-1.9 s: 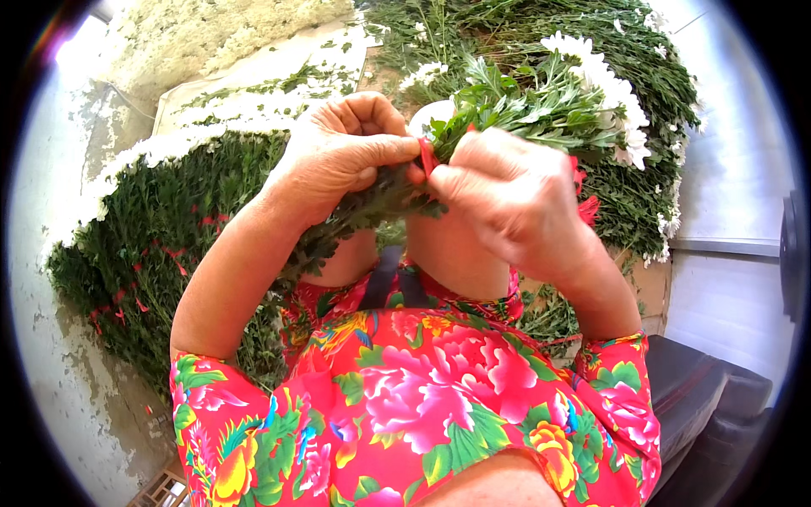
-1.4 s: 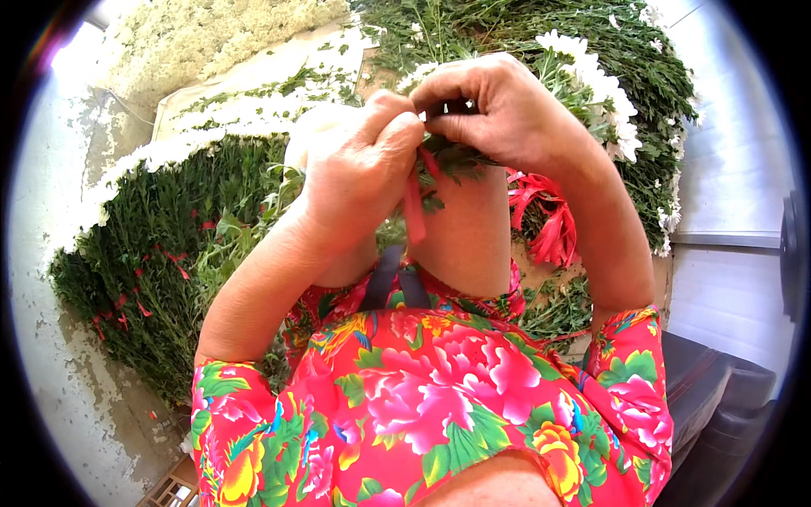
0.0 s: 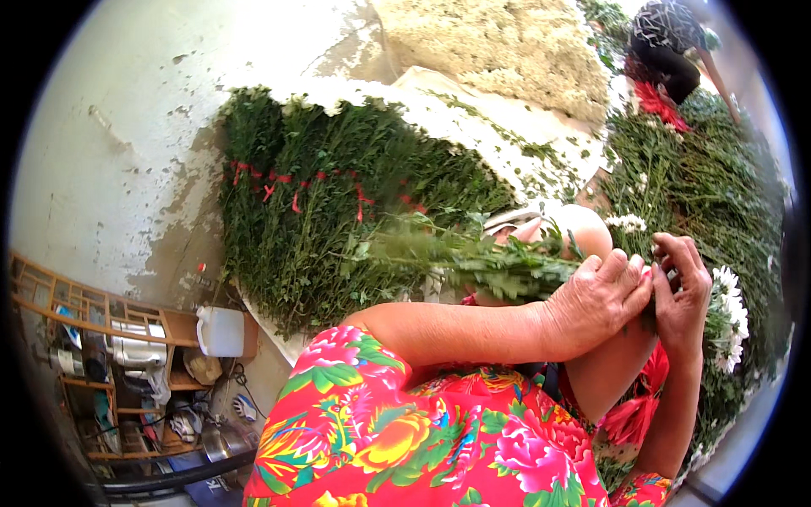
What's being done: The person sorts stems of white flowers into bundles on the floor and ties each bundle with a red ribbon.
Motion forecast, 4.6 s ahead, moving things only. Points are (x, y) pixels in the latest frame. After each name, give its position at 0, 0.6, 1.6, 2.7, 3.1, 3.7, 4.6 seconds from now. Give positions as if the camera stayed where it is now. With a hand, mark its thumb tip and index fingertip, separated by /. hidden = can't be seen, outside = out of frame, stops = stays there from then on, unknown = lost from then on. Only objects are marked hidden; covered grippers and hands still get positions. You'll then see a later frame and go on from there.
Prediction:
bundle of white flowers: (564, 276) (242, 102) (280, 157) hidden hidden hidden hidden
red ribbon: (646, 271) (220, 151) hidden hidden hidden hidden hidden
left hand: (621, 307)/(638, 274) (228, 163)/(214, 142) (267, 108)/(256, 95) (616, 237)/(620, 248) (598, 231)/(604, 242) (621, 245)/(627, 248) (623, 244)/(622, 248)
right hand: (661, 269)/(660, 240) (672, 270)/(670, 263) (678, 335)/(664, 334) (646, 299)/(651, 298) (643, 303)/(645, 302) (642, 295)/(644, 291) (643, 292)/(647, 291)

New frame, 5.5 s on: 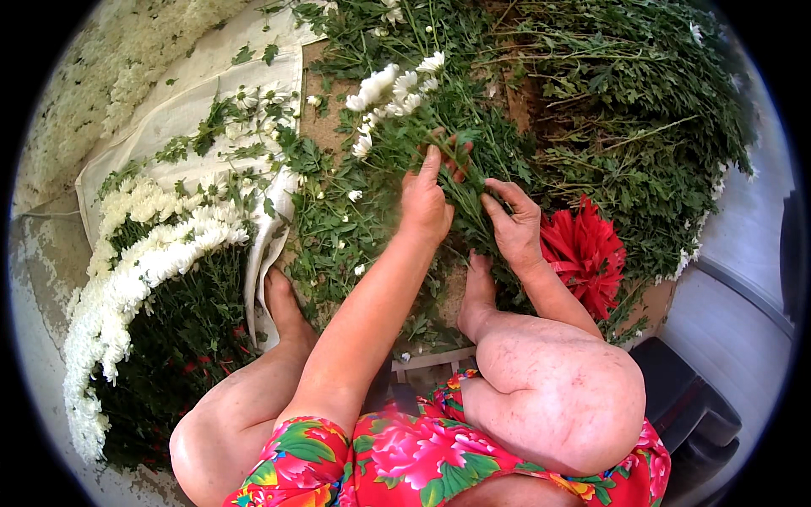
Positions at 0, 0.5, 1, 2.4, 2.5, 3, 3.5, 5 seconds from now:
bundle of white flowers: (433, 158) (427, 162) (415, 174) (419, 171) (418, 170) (424, 167) (425, 165) (387, 208)
left hand: (431, 146)/(442, 136) (422, 145)/(427, 141) (413, 153)/(428, 152) (409, 155)/(426, 154) (409, 155)/(426, 154) (416, 153)/(434, 155) (389, 146)/(431, 143) (372, 187)/(386, 184)
right hand: (488, 197)/(488, 180) (495, 182)/(494, 170) (481, 192)/(483, 185) (503, 190)/(504, 181) (505, 186)/(505, 178) (501, 182)/(501, 171) (487, 220)/(484, 202) (458, 195)/(463, 177)

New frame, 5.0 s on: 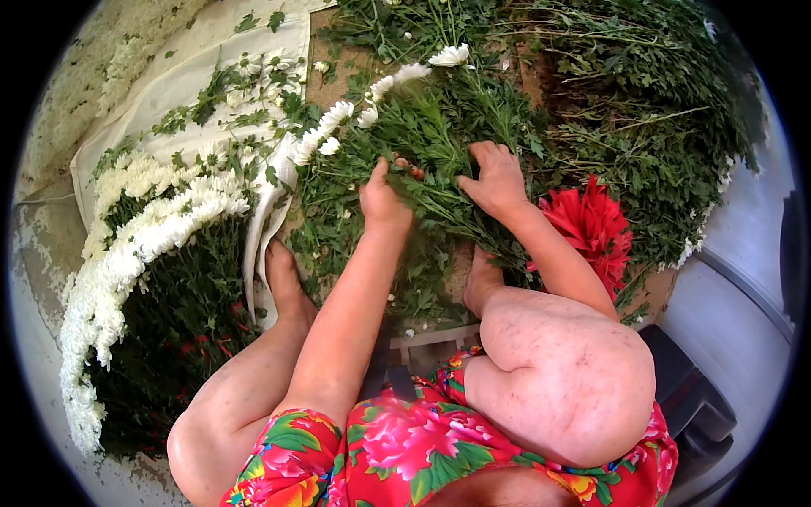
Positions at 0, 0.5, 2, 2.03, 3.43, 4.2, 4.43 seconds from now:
bundle of white flowers: (395, 177) (397, 178) (395, 167) (395, 167) (411, 143) stops
left hand: (380, 156)/(395, 154) (383, 153)/(395, 151) (386, 143)/(399, 147) (386, 142)/(399, 147) (408, 133)/(415, 127) (411, 127)/(416, 130) (411, 120)/(420, 122)
right hand: (470, 167)/(475, 148) (522, 101)/(530, 91) (452, 170)/(453, 162) (451, 169)/(453, 160) (462, 149)/(461, 136) (475, 130)/(473, 115) (450, 159)/(442, 137)

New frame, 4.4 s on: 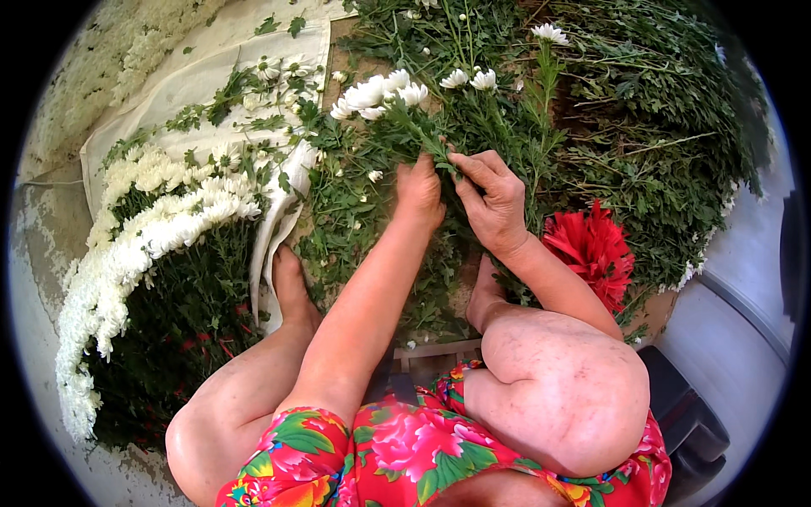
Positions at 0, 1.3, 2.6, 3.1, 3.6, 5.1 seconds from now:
bundle of white flowers: (428, 155) (431, 149) (448, 164) (383, 220) hidden (521, 432)
bunch of red ribbons: (589, 251) (589, 251) (589, 251) (589, 251) (589, 251) (590, 271)
single white flower stem: (545, 99) (449, 147) hidden hidden hidden hidden
left hand: (428, 137)/(437, 139) (419, 130)/(441, 134) (439, 138)/(444, 137) (177, 66)/(276, 69) unknown
right hand: (465, 179)/(458, 156) (475, 187)/(467, 160) (484, 163)/(481, 141) (508, 238)/(496, 217) (641, 366)/(676, 369) (599, 321)/(606, 320)

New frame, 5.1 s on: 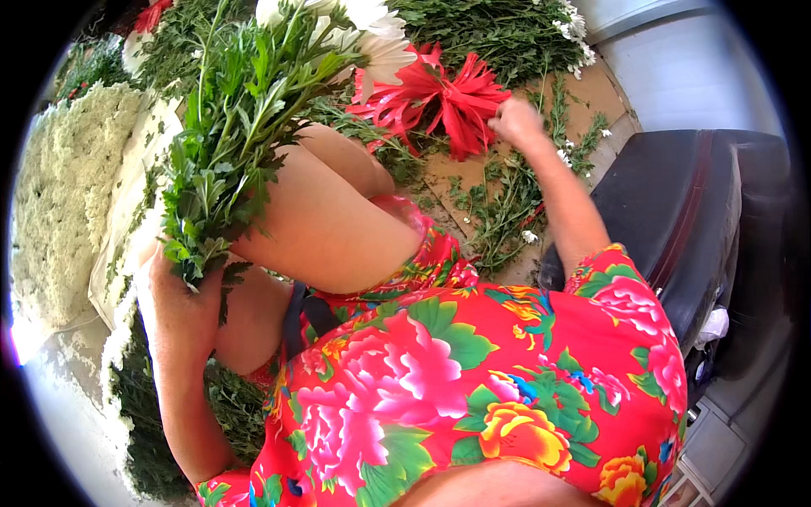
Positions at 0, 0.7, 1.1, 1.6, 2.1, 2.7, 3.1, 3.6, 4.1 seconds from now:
bundle of white flowers: (228, 177) (224, 172) (226, 169) (221, 173) (220, 168) (126, 222) (121, 247) (124, 228) (101, 176)
bunch of red ribbons: (437, 99) (517, 168) (429, 132) (501, 135) (456, 145) (432, 156) (448, 188) stops
red ribbon: hidden hidden hidden hidden hidden (519, 73) (565, 3) (347, 8) (209, 200)
left hand: (214, 258)/(206, 228) (216, 258)/(203, 234) (210, 248)/(204, 224) (210, 253)/(204, 227) (223, 251)/(212, 223) (165, 279)/(156, 249) (160, 295)/(151, 265) (187, 292)/(193, 241) (132, 217)/(128, 197)
right hand: (489, 124)/(502, 120) (552, 150)/(554, 147) (507, 139)/(507, 149) (556, 116)/(557, 130) (511, 124)/(498, 128) (573, 39)/(560, 54) (686, 39)/(659, 25) (309, 126)/(291, 115) (460, 243)/(436, 231)

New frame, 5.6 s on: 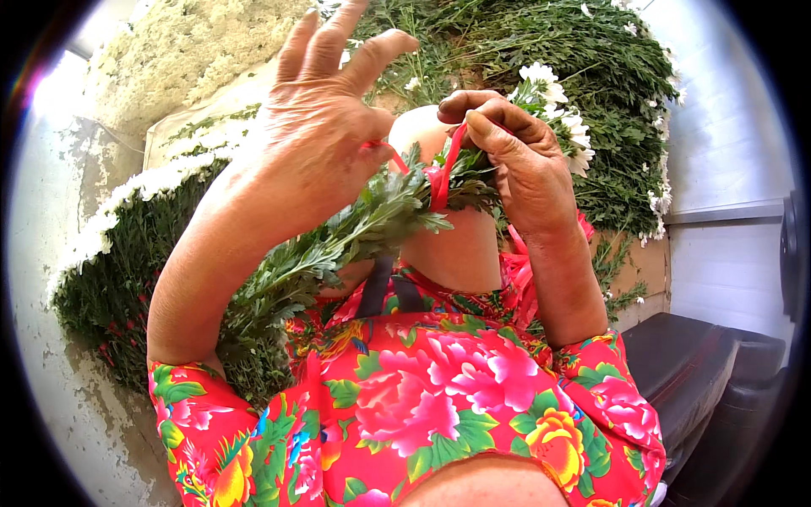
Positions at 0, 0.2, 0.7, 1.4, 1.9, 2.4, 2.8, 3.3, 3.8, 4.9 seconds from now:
bundle of white flowers: (412, 200) (409, 205) (424, 199) (426, 188) (427, 196) (427, 203) (431, 200) (424, 199) (427, 192) (417, 192)
red ribbon: (440, 177) (436, 179) (430, 162) (414, 161) (429, 177) (440, 195) (435, 180) (430, 181) (431, 189) (427, 161)
left hand: (380, 142)/(366, 141) (399, 160)/(387, 179) (423, 165)/(424, 163) (426, 168)/(401, 169) (402, 159)/(400, 160) (385, 172)/(365, 177) (428, 177)/(440, 167) (416, 167)/(397, 174) (414, 173)/(408, 174) (410, 154)/(404, 152)
right hand: (473, 122)/(453, 131) (469, 123)/(451, 133) (441, 134)/(427, 119) (447, 199)/(436, 178) (445, 161)/(429, 151) (513, 209)/(507, 197) (446, 159)/(440, 146) (452, 190)/(448, 180) (434, 150)/(419, 129) (447, 138)/(437, 133)

